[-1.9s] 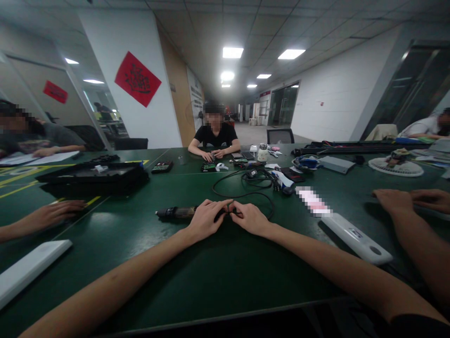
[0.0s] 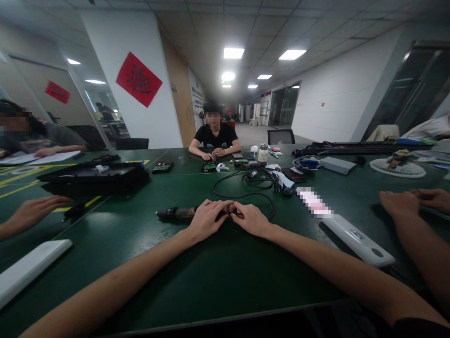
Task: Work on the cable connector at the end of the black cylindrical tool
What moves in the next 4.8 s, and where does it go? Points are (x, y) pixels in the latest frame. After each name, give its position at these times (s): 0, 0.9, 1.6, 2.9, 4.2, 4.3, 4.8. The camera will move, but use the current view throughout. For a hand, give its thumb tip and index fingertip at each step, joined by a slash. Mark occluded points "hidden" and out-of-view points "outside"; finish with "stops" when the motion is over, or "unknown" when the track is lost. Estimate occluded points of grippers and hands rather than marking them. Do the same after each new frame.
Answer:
black cylindrical electric screwdriver with cable: (190, 214) (190, 213) (190, 214) (104, 210) (179, 220) stops
left hand: (227, 215)/(233, 201) (226, 215)/(233, 201) (229, 218)/(229, 208) (156, 203)/(148, 198) (216, 223)/(221, 215) (216, 223)/(222, 215) (223, 222)/(225, 216)

